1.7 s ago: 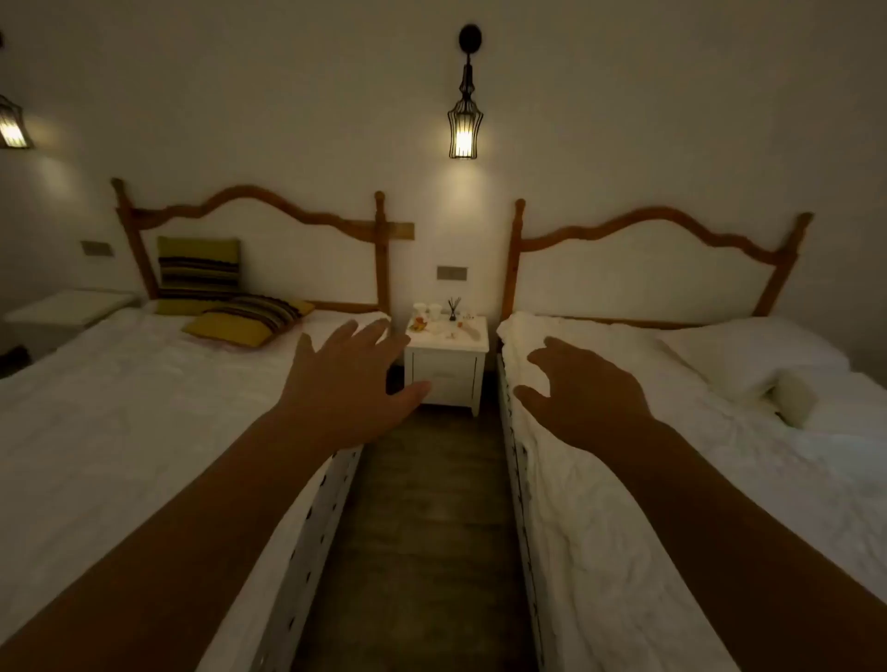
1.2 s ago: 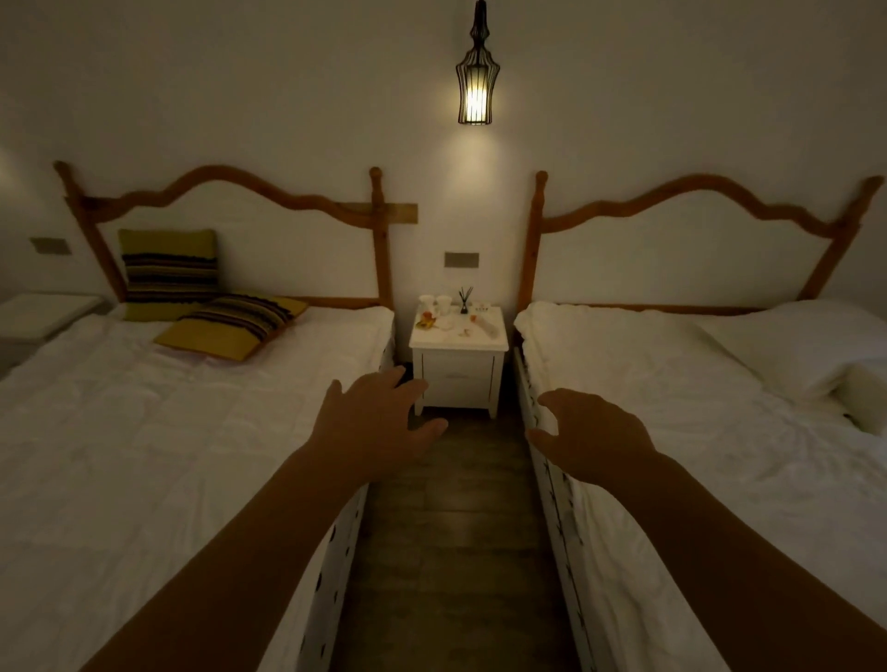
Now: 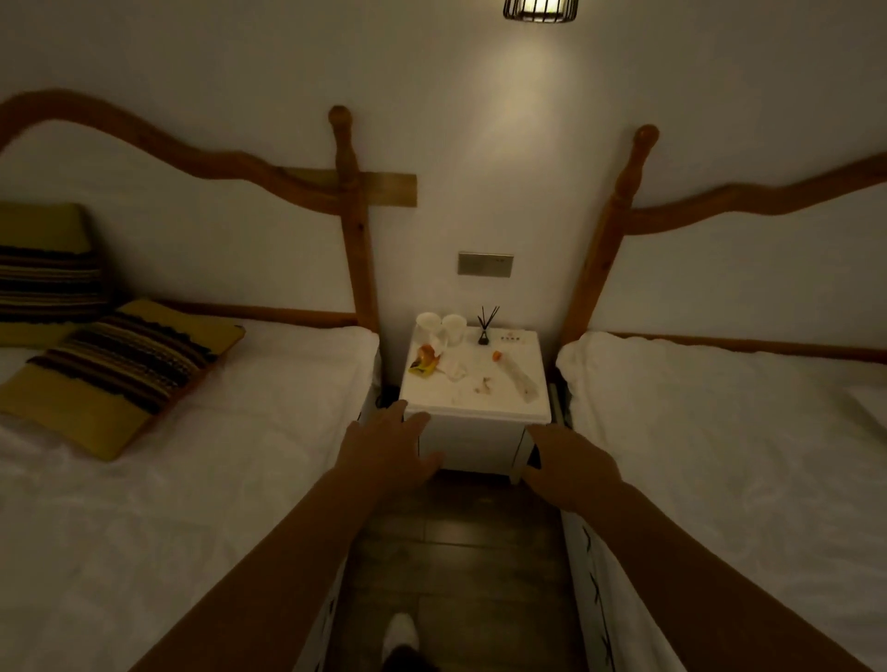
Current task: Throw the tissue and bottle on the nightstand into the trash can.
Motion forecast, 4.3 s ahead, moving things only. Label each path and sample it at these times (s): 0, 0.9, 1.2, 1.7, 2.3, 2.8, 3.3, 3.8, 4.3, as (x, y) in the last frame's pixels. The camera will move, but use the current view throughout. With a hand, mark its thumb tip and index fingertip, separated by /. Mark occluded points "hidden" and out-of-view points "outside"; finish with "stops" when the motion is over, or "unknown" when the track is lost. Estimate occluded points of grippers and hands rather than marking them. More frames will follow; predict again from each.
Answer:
crumpled tissue with yellow snack wrapper: (435, 362) (435, 362) (435, 362) (435, 362) (450, 360) (436, 359) (396, 354) (311, 382) outside
clear plastic bottle with orange cap: (516, 376) (516, 376) (516, 376) (516, 376) (505, 367) (486, 365) (432, 357) (349, 368) (174, 593)
left hand: (445, 451)/(426, 409) (453, 345)/(440, 328) (455, 350)/(442, 330) (457, 370)/(445, 349) (449, 369)/(451, 362) (434, 371)/(437, 362) (392, 367)/(397, 355) (321, 391)/(310, 377) outside
right hand: (520, 463)/(527, 430) (490, 358)/(495, 347) (497, 363)/(503, 354) (502, 380)/(505, 361) (508, 375)/(505, 362) (490, 372)/(487, 357) (434, 365)/(433, 353) (359, 376)/(350, 363) (215, 600)/(169, 587)

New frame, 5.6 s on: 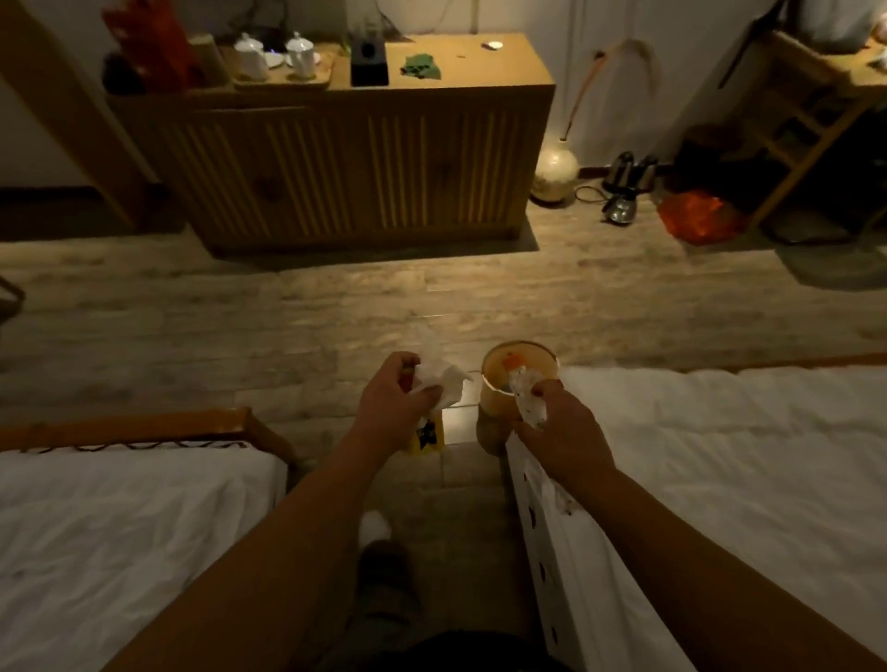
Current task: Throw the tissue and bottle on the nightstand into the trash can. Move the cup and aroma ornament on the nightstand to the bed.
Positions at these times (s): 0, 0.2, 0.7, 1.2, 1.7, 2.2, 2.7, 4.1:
crumpled tissue with yellow snack wrapper: (435, 388) (407, 303) (445, 201) (515, 222) (531, 315) (523, 353) (529, 366) hidden
clear plastic bottle with orange cap: (527, 394) (486, 318) (503, 248) (548, 275) (542, 334) (532, 360) (526, 357) hidden
left hand: (440, 388)/(428, 365) (414, 304)/(404, 286) (449, 206)/(446, 188) (519, 224)/(524, 212) (525, 318)/(534, 310) (520, 354)/(530, 350) (520, 353)/(534, 348) (579, 365)/(678, 394)
right hand: (509, 418)/(526, 389) (473, 340)/(493, 315) (491, 265)/(509, 254) (531, 281)/(547, 288) (530, 334)/(542, 341) (524, 362)/(536, 366) (517, 368)/(535, 375) (555, 410)/(591, 516)

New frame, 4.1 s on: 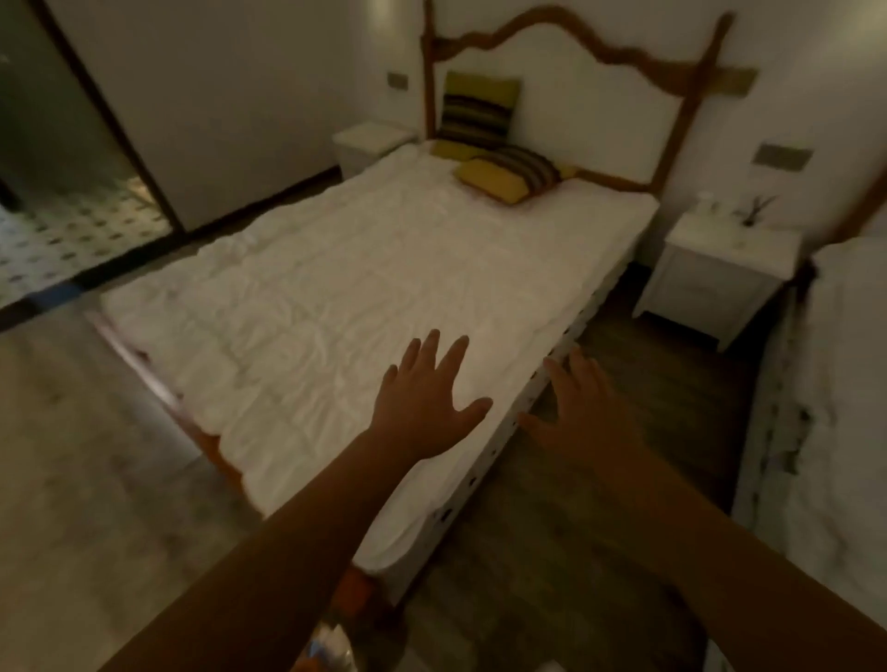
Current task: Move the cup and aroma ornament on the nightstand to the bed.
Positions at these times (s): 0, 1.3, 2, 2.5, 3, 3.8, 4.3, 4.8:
white cup: (705, 204) (705, 204) (705, 204) (705, 204) (705, 204) (708, 201) (700, 206) (654, 196)
white cup: (726, 208) (726, 208) (726, 208) (726, 208) (726, 208) (723, 207) (717, 210) (667, 204)
left hand: (489, 396)/(460, 331) (741, 196)/(736, 161) (769, 158)/(762, 137) (742, 153)/(736, 142) (722, 190)/(718, 180) (712, 209)/(713, 198) (701, 216)/(703, 203) (659, 207)/(654, 194)
right hand: (512, 410)/(547, 355) (757, 224)/(797, 201) (781, 173)/(801, 159) (748, 164)/(764, 155) (721, 194)/(733, 188) (717, 215)/(720, 202) (708, 218)/(710, 206) (665, 213)/(659, 202)

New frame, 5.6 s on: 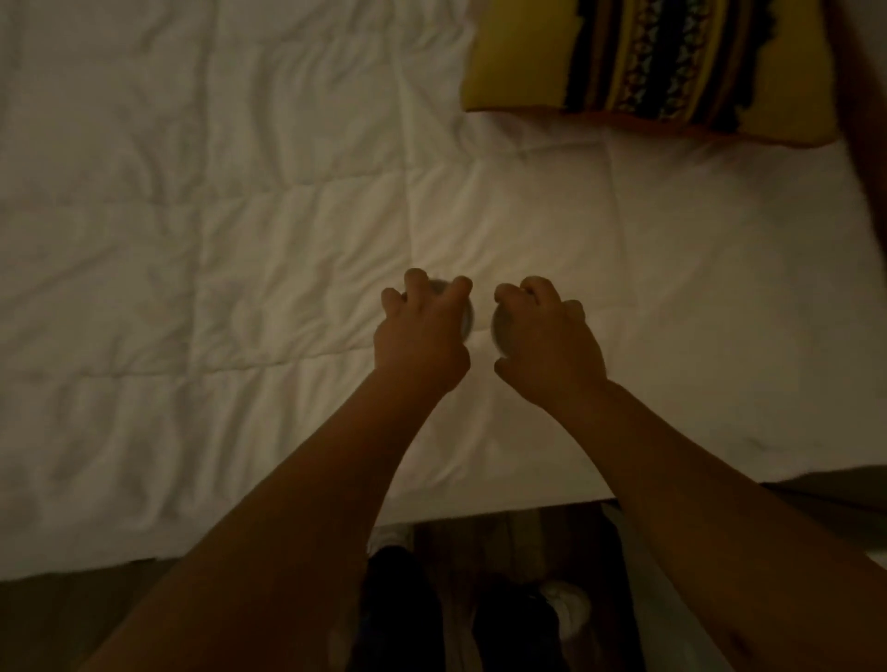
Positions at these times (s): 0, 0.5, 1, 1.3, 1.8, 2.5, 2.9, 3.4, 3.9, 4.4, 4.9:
white cup: (443, 310) (287, 323) (303, 320) (293, 324) stops
white cup: (518, 327) (370, 321) (370, 319) (376, 315) stops
reed diffuser with white flower: outside outside outside outside outside outside outside outside outside outside (714, 395)
small clear acrylic sign: outside outside outside outside outside outside outside outside outside outside (760, 410)
left hand: (452, 348)/(463, 291) (312, 350)/(304, 295) (325, 349)/(322, 293) (347, 352)/(312, 276) (454, 323)/(437, 256) outside outside outside outside outside (711, 392)/(687, 382)
right hand: (499, 361)/(498, 292) (365, 357)/(347, 293) (370, 350)/(352, 291) (356, 356)/(345, 279) (426, 340)/(482, 265) (864, 585)/outside outside outside outside outside (760, 405)/(751, 409)

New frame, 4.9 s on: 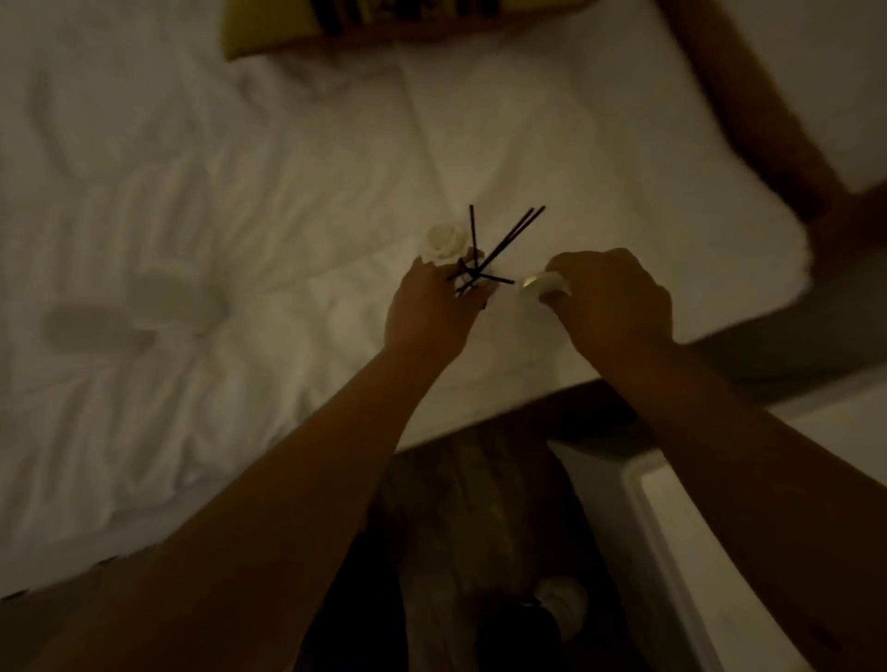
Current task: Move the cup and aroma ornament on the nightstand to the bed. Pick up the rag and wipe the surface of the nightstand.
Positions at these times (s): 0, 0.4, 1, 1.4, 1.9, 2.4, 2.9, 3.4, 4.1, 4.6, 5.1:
reed diffuser with white flower: (470, 278) (274, 276) (231, 282) (226, 282) (178, 283) (178, 283) (178, 283) hidden hidden hidden hidden
small clear acrylic sign: (557, 288) (361, 256) (330, 266) (328, 267) (267, 285) (129, 328) outside hidden hidden hidden hidden
left hand: (492, 280)/(479, 279) (310, 276)/(304, 264) (278, 283)/(276, 272) (284, 283)/(270, 265) (280, 299)/(241, 262) (142, 338)/(51, 288) unknown
right hand: (552, 282)/(552, 290) (353, 256)/(359, 248) (334, 263)/(343, 261) (331, 267)/(337, 251) (317, 288)/(300, 214) (243, 311)/(217, 218) outside unknown

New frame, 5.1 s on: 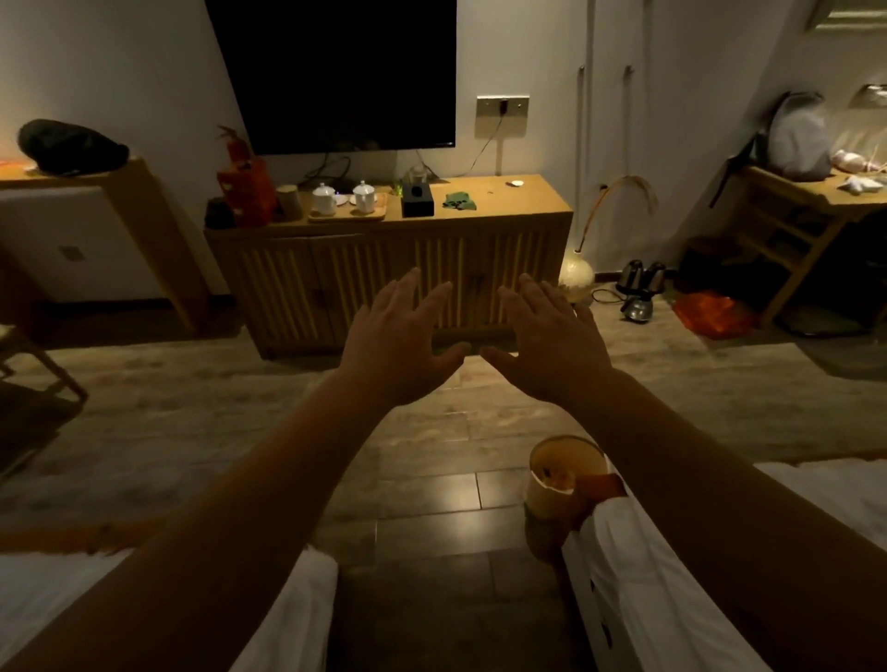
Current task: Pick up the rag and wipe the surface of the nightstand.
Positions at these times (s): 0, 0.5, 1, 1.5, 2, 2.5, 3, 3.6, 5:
green rag: (459, 202) (459, 202) (459, 202) (459, 202) (459, 202) (459, 202) (460, 201) (461, 204) (490, 170)
left hand: (465, 345)/(442, 277) (455, 237)/(442, 197) (457, 177)/(445, 152) (441, 157)/(435, 139) (451, 162)/(446, 150) (453, 184)/(449, 182) (458, 203)/(454, 194) (457, 202)/(454, 199) (488, 162)/(490, 157)
right hand: (482, 346)/(503, 283) (467, 238)/(482, 202) (468, 180)/(476, 156) (450, 164)/(458, 148) (463, 172)/(468, 164) (461, 187)/(462, 183) (462, 204)/(458, 192) (462, 202)/(461, 198) (494, 172)/(501, 166)

